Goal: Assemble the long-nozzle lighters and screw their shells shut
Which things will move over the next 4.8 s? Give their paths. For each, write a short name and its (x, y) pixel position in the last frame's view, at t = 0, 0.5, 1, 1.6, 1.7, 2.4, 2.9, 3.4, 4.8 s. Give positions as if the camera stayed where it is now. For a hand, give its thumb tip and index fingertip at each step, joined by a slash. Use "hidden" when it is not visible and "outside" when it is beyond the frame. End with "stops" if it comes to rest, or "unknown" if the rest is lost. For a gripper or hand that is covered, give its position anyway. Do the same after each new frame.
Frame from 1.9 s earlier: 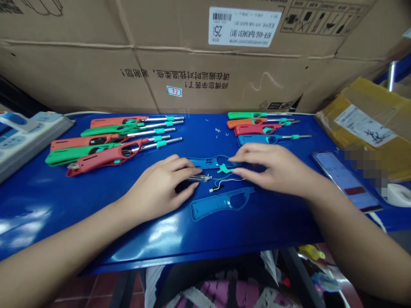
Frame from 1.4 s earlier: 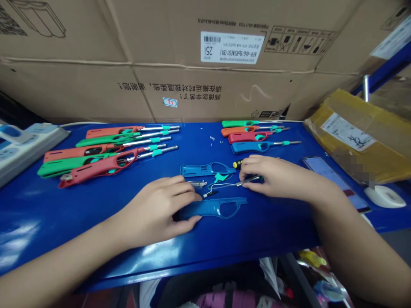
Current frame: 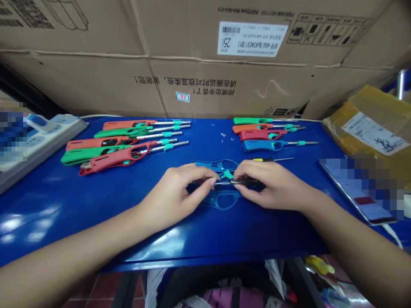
left hand: (216, 183)/(220, 184) (219, 187)/(221, 186) (220, 186)/(223, 183) (212, 179)/(221, 170) (212, 181)/(223, 173) (208, 165)/(214, 163) (211, 179)/(212, 176) (215, 179)/(218, 179) (205, 183)/(211, 178)

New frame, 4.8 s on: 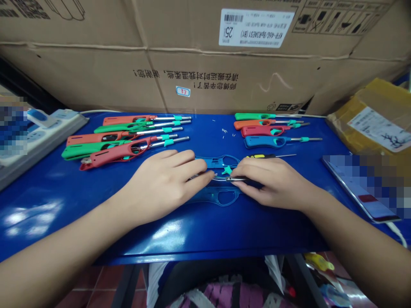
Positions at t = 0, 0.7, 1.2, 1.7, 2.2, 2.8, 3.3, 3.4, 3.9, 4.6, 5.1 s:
metal nozzle tube with wires and igniter: (236, 179) (236, 179) (234, 182) (237, 180) (232, 184) (239, 171) (243, 163) (243, 164) (247, 168) (252, 181) (245, 188)
left hand: (205, 178)/(211, 174) (204, 179)/(210, 175) (213, 187)/(218, 182) (209, 182)/(216, 179) (215, 189)/(220, 185) (212, 181)/(209, 163) (213, 167)/(213, 169) (212, 168)/(212, 169) (216, 167)/(215, 166) (220, 189)/(222, 173) (210, 183)/(219, 172)
right hand: (237, 183)/(232, 181) (236, 183)/(233, 181) (236, 185)/(231, 184) (238, 183)/(232, 182) (234, 189)/(229, 187) (243, 175)/(235, 171) (246, 168)/(240, 166) (245, 170)/(239, 167) (248, 172)/(242, 171) (248, 188)/(248, 183) (254, 189)/(248, 190)

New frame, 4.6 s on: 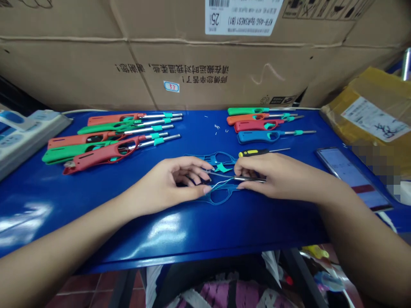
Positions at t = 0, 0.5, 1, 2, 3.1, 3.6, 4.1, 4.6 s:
metal nozzle tube with wires and igniter: (244, 179) (237, 186) (241, 177) (243, 188) (243, 188) (241, 190) (242, 198) (245, 184)
blue lighter shell half: (209, 194) (209, 194) (206, 191) (206, 172) (207, 174) (206, 181) stops
clear gas tank: (197, 174) (197, 174) (200, 175) (199, 161) (195, 153) stops
green plastic trigger: (222, 168) (222, 168) (222, 168) (222, 162) (219, 152) stops
left hand: (211, 189)/(213, 172) (200, 182)/(210, 170) (194, 203)/(208, 176) (195, 178)/(201, 161) (203, 179)/(201, 166) (199, 181)/(204, 178) (201, 181)/(206, 178) (203, 195)/(202, 189)
right hand: (240, 186)/(240, 180) (247, 186)/(241, 187) (245, 179)/(244, 178) (241, 162)/(238, 158) (241, 172)/(239, 172) (243, 193)/(246, 192) (248, 200)/(250, 199) (252, 189)/(248, 189)

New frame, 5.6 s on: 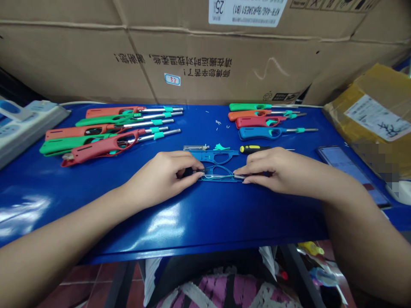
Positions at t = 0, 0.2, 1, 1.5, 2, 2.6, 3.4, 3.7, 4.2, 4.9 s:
metal nozzle tube with wires and igniter: (240, 177) (240, 177) (240, 177) (240, 176) (230, 178) (230, 178) (231, 179) (232, 179) stops
right hand: (245, 178)/(233, 179) (246, 179)/(236, 182) (243, 176)/(246, 184) (245, 176)/(245, 182) (229, 178)/(225, 179) (230, 180)/(227, 181) (228, 180)/(231, 182) (227, 183)/(232, 182) stops

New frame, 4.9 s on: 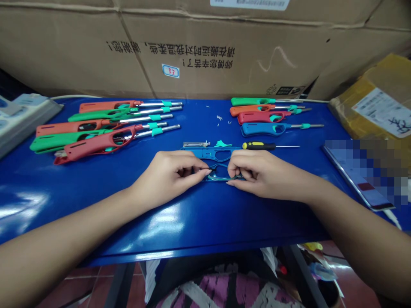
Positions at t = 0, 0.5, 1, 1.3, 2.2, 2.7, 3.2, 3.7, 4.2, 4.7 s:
left hand: (209, 172)/(210, 172) (209, 172)/(209, 170) (206, 173)/(210, 169) (206, 172)/(212, 167) (210, 171)/(215, 168) (206, 176)/(212, 174) (198, 185)/(216, 171) (207, 183)/(214, 173) (209, 188)/(215, 179) (209, 187)/(216, 184)
right hand: (231, 184)/(236, 181) (236, 180)/(235, 180) (240, 166)/(241, 168) (238, 175)/(247, 177) (239, 177)/(245, 178) (240, 177)/(247, 178) (241, 176)/(248, 179) (241, 180)/(243, 178) (235, 187)/(229, 186) (241, 192)/(239, 196)

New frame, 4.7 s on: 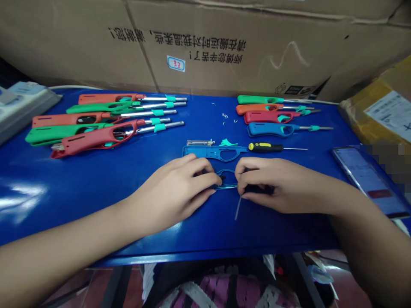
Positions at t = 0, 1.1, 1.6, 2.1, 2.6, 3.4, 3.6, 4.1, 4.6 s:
metal nozzle tube with wires and igniter: (244, 187) (245, 185) (234, 187) (245, 184) (255, 185) (247, 186) (250, 187) (252, 187) (251, 190)
left hand: (214, 189)/(221, 186) (213, 187)/(222, 184) (214, 187)/(221, 185) (214, 189)/(224, 187) (215, 188)/(225, 188) (215, 189)/(224, 188) (215, 190)/(224, 190) (215, 192)/(225, 190) (211, 194)/(232, 190)
right hand: (247, 195)/(246, 199) (243, 187)/(239, 190) (241, 188)/(239, 190) (242, 183)/(237, 188) (244, 187)/(235, 192) (240, 187)/(235, 191) (242, 187)/(236, 190) (244, 203)/(240, 201) (244, 197)/(246, 198)

